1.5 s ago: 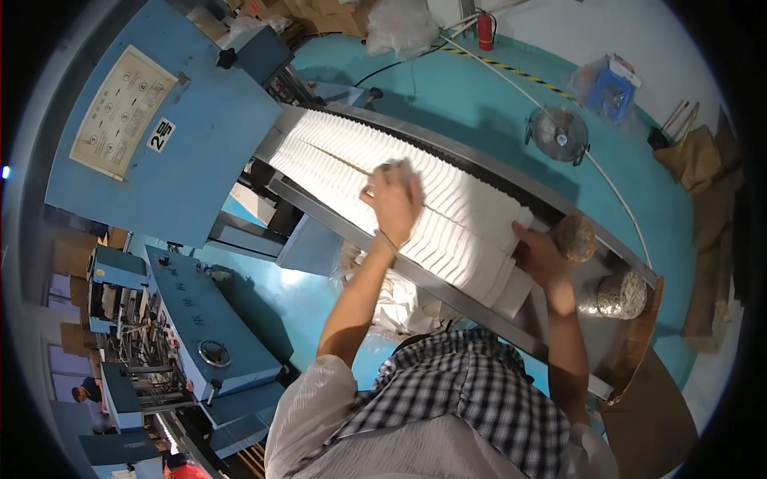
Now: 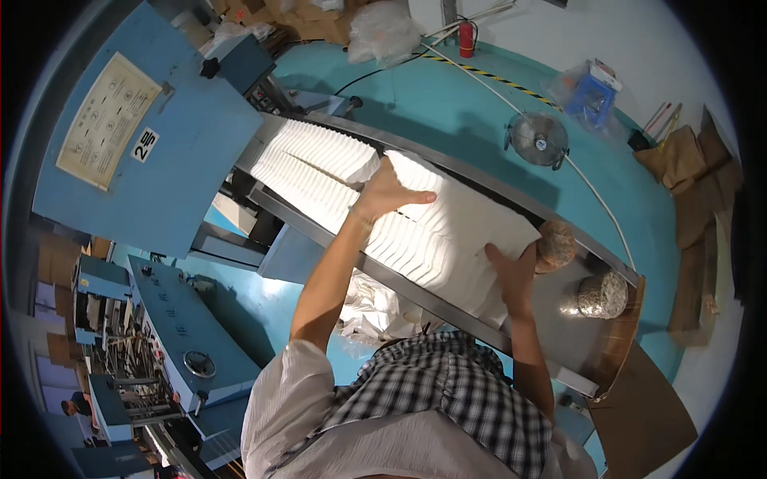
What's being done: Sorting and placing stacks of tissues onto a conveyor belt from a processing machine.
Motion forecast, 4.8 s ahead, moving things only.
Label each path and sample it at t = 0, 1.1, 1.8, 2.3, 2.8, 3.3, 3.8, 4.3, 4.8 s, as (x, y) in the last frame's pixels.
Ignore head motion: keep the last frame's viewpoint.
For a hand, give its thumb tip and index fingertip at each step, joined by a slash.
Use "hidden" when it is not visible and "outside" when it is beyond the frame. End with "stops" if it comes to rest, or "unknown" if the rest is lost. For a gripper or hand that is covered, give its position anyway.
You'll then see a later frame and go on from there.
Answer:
stack of folded white tissues: (464, 210) (322, 333) (355, 343) (396, 301) (393, 281) hidden hidden hidden hidden
brown tape-wrapped cylindrical weight: (554, 245) (554, 245) (554, 245) (554, 245) (554, 245) (554, 245) (521, 235) (384, 180) (384, 180)
left hand: (431, 199)/(391, 159) (256, 344)/(253, 284) (309, 349)/(311, 341) (358, 301)/(342, 313) (344, 271)/(343, 271) (368, 288)/(361, 284) (384, 180)/(372, 142) (336, 196)/(321, 186) (363, 242)/(335, 238)
right hand: (489, 245)/(519, 232) (429, 404)/(438, 393) (397, 353)/(399, 319) (425, 307)/(438, 291) (422, 285)/(423, 276) (544, 300)/(547, 291) (523, 237)/(544, 236) (513, 257)/(518, 251) (498, 291)/(509, 290)

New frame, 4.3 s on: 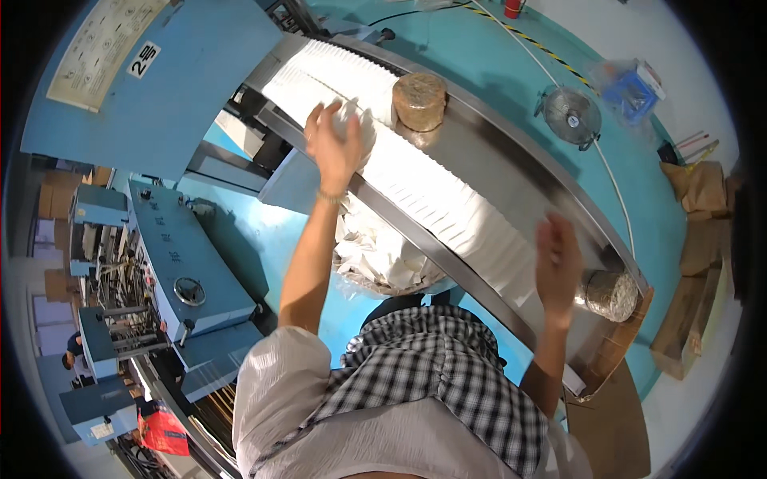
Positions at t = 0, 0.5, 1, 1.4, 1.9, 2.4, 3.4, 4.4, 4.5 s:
stack of folded white tissues: (475, 234) (475, 234) (475, 234) (475, 234) (475, 234) (475, 234) (475, 234) (490, 226) (497, 228)
left hand: (361, 121)/(346, 108) (383, 176)/(353, 166) (394, 185)/(363, 169) (400, 206)/(380, 190) (406, 209)/(381, 187) (410, 212)/(384, 190) (406, 214)/(376, 187) (432, 206)/(414, 199) (439, 211)/(422, 203)
right hand: (543, 231)/(548, 225) (517, 262)/(526, 263) (521, 257)/(536, 245) (524, 258)/(536, 248) (525, 257)/(535, 249) (524, 258)/(537, 250) (523, 258)/(540, 248) (547, 268)/(559, 261) (555, 269)/(566, 263)

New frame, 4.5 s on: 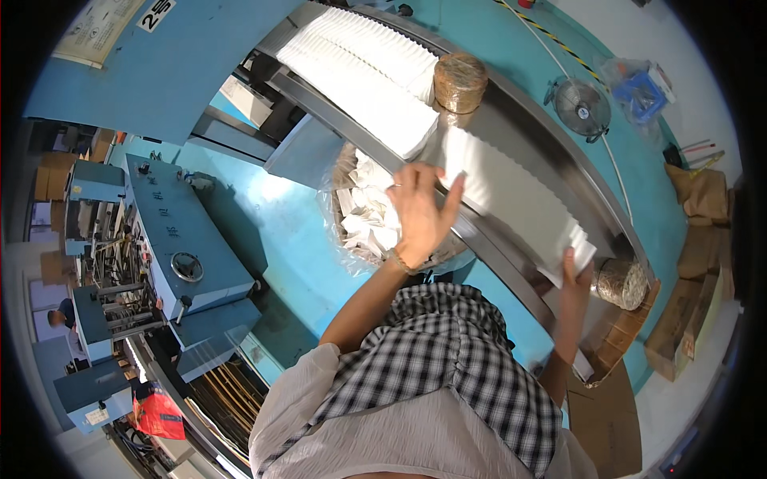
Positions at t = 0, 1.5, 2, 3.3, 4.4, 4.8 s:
stack of folded white tissues: (518, 204) (368, 278) (357, 261) (376, 171) hidden hidden
heap of loose white tissues: (375, 212) (375, 212) (375, 212) (375, 212) (370, 189) (381, 190)
left hand: (460, 184)/(442, 175) (338, 266)/(307, 249) (326, 279)/(298, 259) (404, 338)/(400, 340) (391, 220)/(377, 208) (373, 199)/(365, 203)
right hand: (569, 250)/(577, 245) (528, 307)/(555, 282) (428, 279)/(458, 235) (404, 179)/(418, 166) (428, 208)/(436, 187) (426, 194)/(427, 179)

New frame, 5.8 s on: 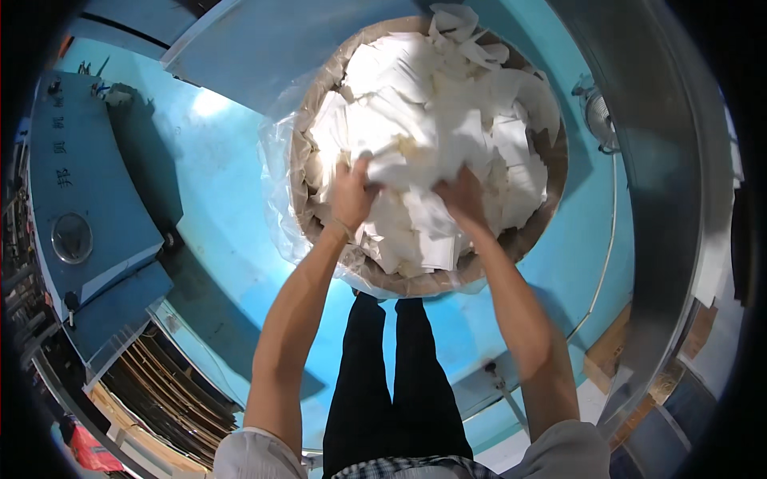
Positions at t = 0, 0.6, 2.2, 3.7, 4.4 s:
silvery wrapped cylindrical weight: (664, 382) (664, 382) (664, 382) (703, 351) (702, 351)
heap of loose white tissues: (425, 156) (461, 252) stops
left hand: (388, 185)/(379, 153) (389, 265)/(379, 241) (690, 284)/(717, 261) (690, 320)/(705, 318) (684, 316)/(697, 311)
right hand: (455, 181)/(466, 159) (442, 323)/(458, 307) (680, 229)/(669, 202) (701, 343)/(727, 275) (706, 319)/(728, 280)

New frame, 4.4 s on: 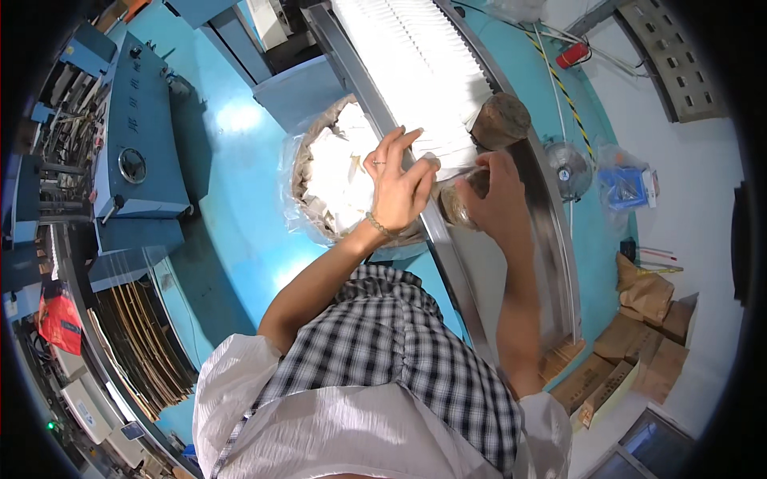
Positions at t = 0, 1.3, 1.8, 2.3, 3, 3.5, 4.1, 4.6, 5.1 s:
silvery wrapped cylindrical weight: (465, 199) (474, 209) (472, 208) (480, 209) (478, 206) (466, 206) stops
single white tissue: hidden hidden hidden (460, 158) (457, 172) (432, 149) (411, 150) (396, 144) (395, 154)
left hand: (428, 177)/(432, 171) (424, 177)/(414, 175) (424, 178)/(414, 175) (438, 182)/(450, 168) (443, 176)/(444, 169) (391, 154)/(382, 148) (352, 158)/(332, 117) (321, 137)/(307, 118) (333, 139)/(333, 125)
right hand: (461, 183)/(479, 164) (465, 193)/(483, 176) (464, 192)/(482, 177) (462, 223)/(499, 182) (458, 217)/(496, 181) (476, 170)/(478, 155) (465, 125)/(457, 136) (470, 114)/(474, 107) (451, 118)/(455, 100)

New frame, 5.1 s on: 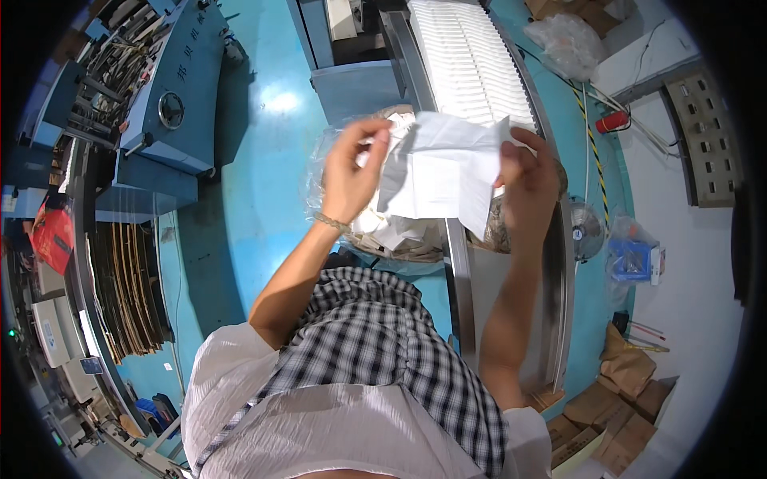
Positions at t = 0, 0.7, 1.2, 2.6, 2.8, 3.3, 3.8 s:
single white tissue: (441, 168) (375, 180) (400, 154) (405, 166) (407, 161) (433, 183) (394, 201)
left hand: (387, 138)/(389, 126) (318, 143)/(365, 129) (344, 166)/(325, 120) (360, 197)/(337, 119) (359, 193)/(337, 120) (343, 157)/(358, 132) (394, 211)/(398, 203)
right hand: (500, 148)/(506, 133) (451, 174)/(448, 145) (475, 175)/(482, 133) (469, 208)/(484, 136) (471, 211)/(482, 144) (472, 201)/(470, 142) (411, 209)/(398, 185)

